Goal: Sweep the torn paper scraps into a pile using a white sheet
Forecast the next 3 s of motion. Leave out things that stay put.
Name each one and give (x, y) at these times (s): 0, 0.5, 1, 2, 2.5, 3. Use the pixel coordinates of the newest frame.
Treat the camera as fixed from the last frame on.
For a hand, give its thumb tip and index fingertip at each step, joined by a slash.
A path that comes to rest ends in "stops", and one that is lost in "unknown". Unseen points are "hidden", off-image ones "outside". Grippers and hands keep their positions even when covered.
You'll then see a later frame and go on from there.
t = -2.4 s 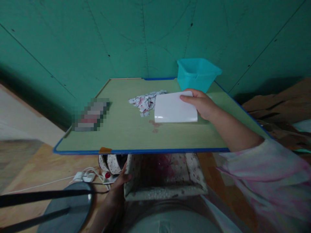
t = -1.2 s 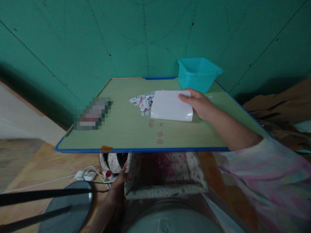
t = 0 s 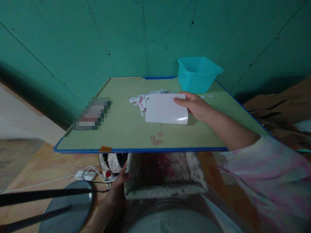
folded white sheet: (167, 109) (162, 112) (159, 121) (154, 128) (154, 131) (154, 131)
small bunch of pink paper scraps: (156, 138) (156, 138) (157, 141) (152, 144) (155, 151) hidden
right hand: (174, 101)/(172, 100) (171, 108)/(169, 104) (165, 116)/(164, 113) (161, 123)/(164, 122) (161, 126)/(163, 124) (162, 126)/(164, 125)

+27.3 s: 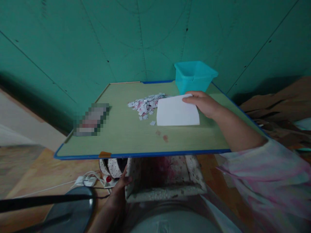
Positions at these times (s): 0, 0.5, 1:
folded white sheet: (178, 111) (167, 118) (161, 125)
small bunch of pink paper scraps: (162, 136) (162, 136) (160, 143)
right hand: (182, 100)/(182, 102) (176, 111)/(177, 114) (172, 120)/(174, 122)

